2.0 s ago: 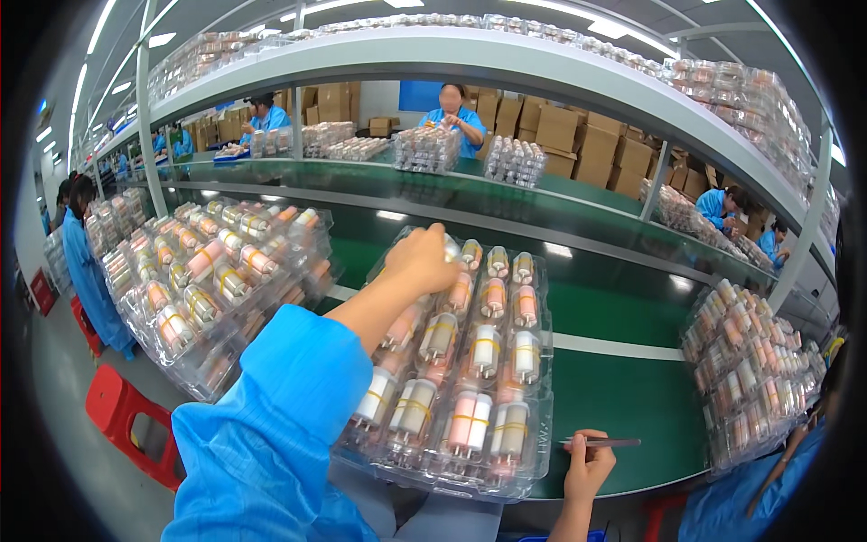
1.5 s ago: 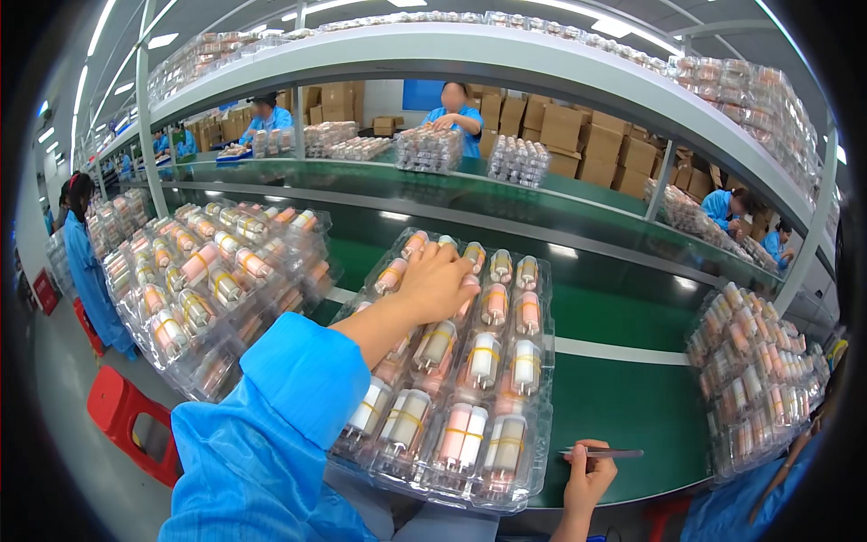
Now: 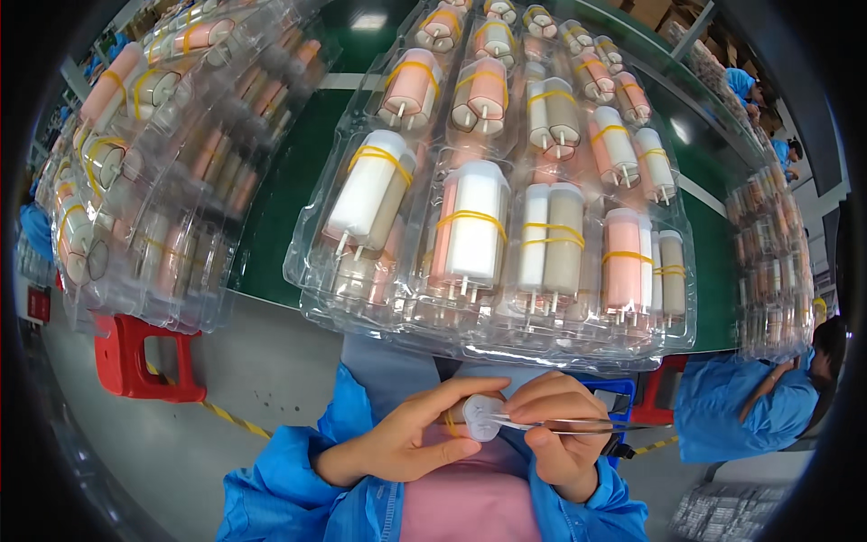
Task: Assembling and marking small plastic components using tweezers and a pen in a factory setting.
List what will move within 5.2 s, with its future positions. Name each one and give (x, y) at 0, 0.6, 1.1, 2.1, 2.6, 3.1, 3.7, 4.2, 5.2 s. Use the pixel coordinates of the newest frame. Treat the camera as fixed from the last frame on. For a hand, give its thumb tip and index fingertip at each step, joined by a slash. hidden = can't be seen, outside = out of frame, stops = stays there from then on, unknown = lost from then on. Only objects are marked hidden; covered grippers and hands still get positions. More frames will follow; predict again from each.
metal tweezers: (569, 425) (573, 419) (569, 415) (575, 409) (576, 412) (577, 402) (570, 413) (571, 410) (584, 422)
rubber-banded cylinder bundle with white cap: (469, 417) (473, 425) (474, 427) (474, 425) (476, 423) (473, 423) (471, 446) (470, 450) (469, 435)
left hand: (483, 448)/(500, 382) (480, 457)/(499, 404) (480, 460)/(498, 406) (478, 457)/(499, 402) (480, 462)/(501, 401) (474, 458)/(500, 403) (456, 463)/(506, 438) (455, 460)/(510, 443) (466, 463)/(499, 413)
right hand: (514, 436)/(517, 411) (506, 427)/(509, 412) (507, 421)/(510, 407) (498, 421)/(504, 410) (510, 417)/(514, 404) (524, 409)/(519, 399) (538, 427)/(519, 414) (542, 426)/(518, 421) (552, 427)/(534, 416)

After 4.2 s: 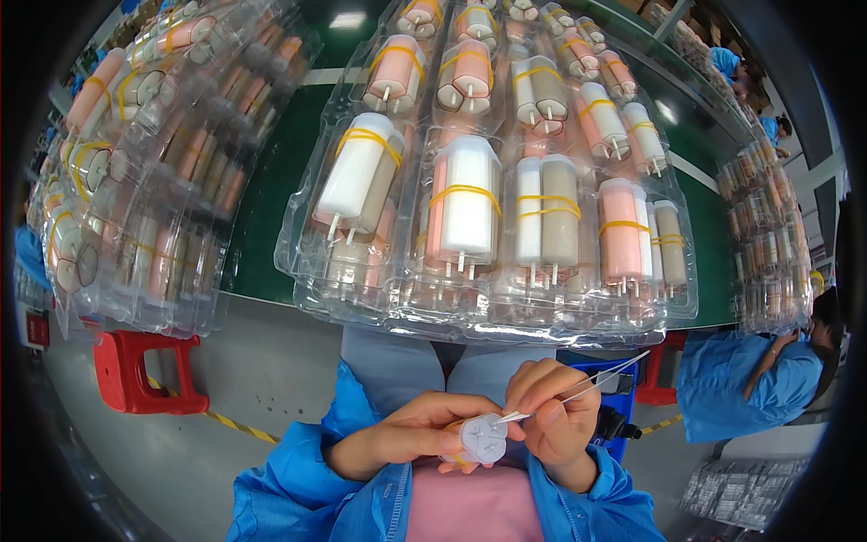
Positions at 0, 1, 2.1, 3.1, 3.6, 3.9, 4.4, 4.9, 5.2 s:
metal tweezers: (576, 390) (590, 401) (579, 400) (564, 449) (563, 450) (562, 450) (583, 424) (579, 415) (579, 414)
rubber-banded cylinder bundle with white cap: (475, 439) (474, 423) (473, 416) stops
left hand: (461, 449)/(516, 429) (473, 452)/(502, 398) (479, 445)/(499, 387) (491, 440)/(506, 378) unknown
right hand: (548, 408)/(523, 405) (558, 409)/(539, 398) (525, 403)/(521, 394) (500, 441)/(516, 413) (499, 441)/(515, 413) (502, 433)/(515, 414) (539, 418)/(535, 399) (530, 414)/(526, 397) (527, 412)/(525, 395)

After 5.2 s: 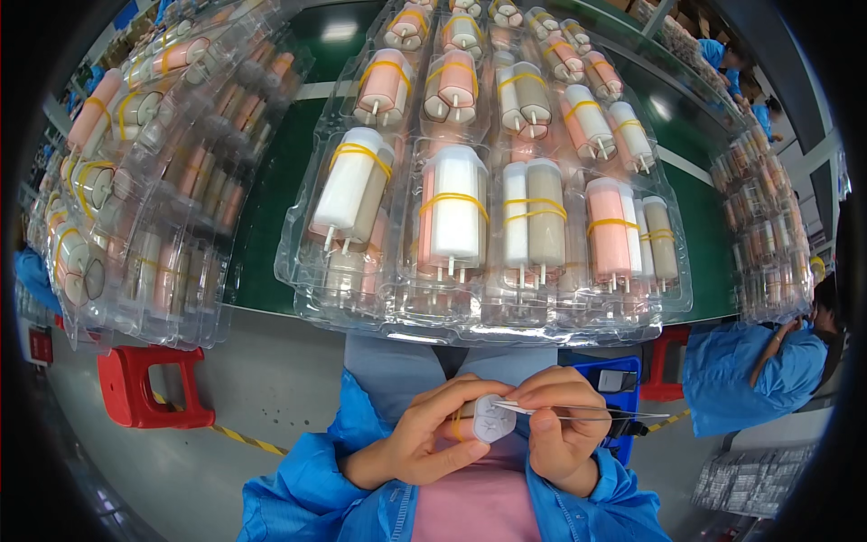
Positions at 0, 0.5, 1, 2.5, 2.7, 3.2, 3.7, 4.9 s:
metal tweezers: (580, 412) (579, 407) (580, 405) (578, 411) (576, 408) (577, 404) (582, 415) (589, 397)
right hand: (528, 412)/(525, 396) (526, 409)/(523, 396) (528, 409)/(526, 396) (503, 414)/(508, 406) (502, 410)/(507, 401) (507, 412)/(510, 399) (499, 418)/(503, 406) (534, 410)/(529, 392)

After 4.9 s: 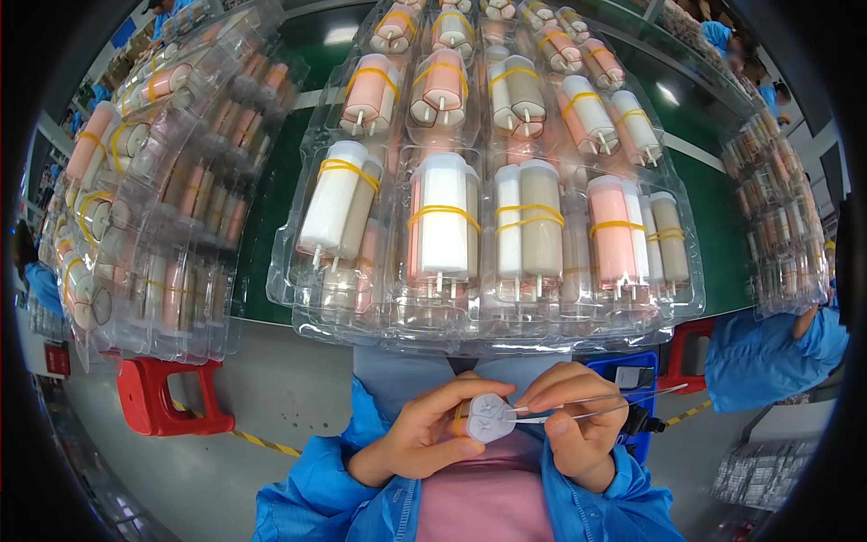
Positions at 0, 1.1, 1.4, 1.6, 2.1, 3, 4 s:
metal tweezers: (596, 404) (583, 422) (583, 421) (580, 418) (581, 411) (581, 413) (586, 433)
left hand: (485, 451)/(506, 386) (497, 426)/(507, 371) stops
right hand: (540, 418)/(535, 399) (513, 429)/(518, 409) (510, 428)/(515, 408) (509, 424)/(514, 407) (513, 415)/(520, 402) (515, 416)/(520, 403) (500, 421)/(509, 413)

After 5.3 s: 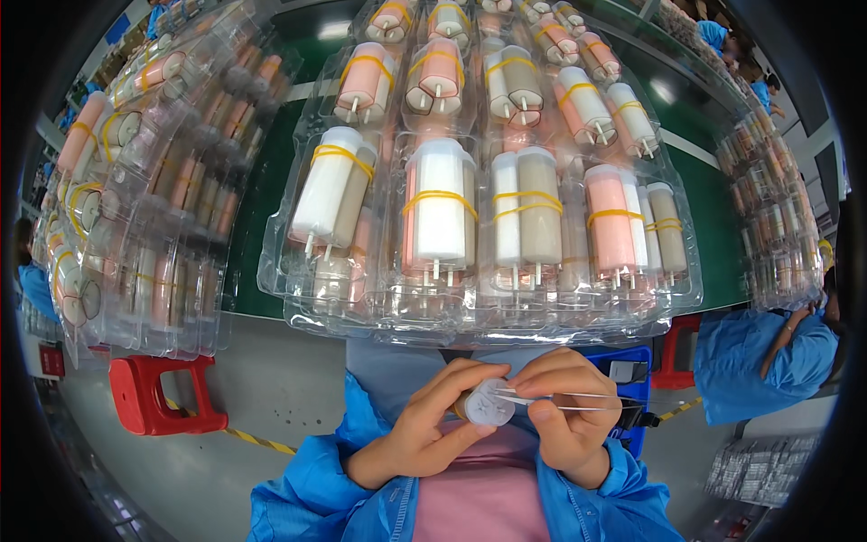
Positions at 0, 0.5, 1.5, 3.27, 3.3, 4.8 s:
metal tweezers: (572, 401) (583, 427) (569, 436) (564, 451) (563, 452) (587, 409)
right hand: (518, 404)/(523, 384) (503, 423)/(510, 406) (496, 425)/(508, 409) (486, 437)/(499, 416) (485, 437)/(499, 416) (512, 411)/(519, 392)

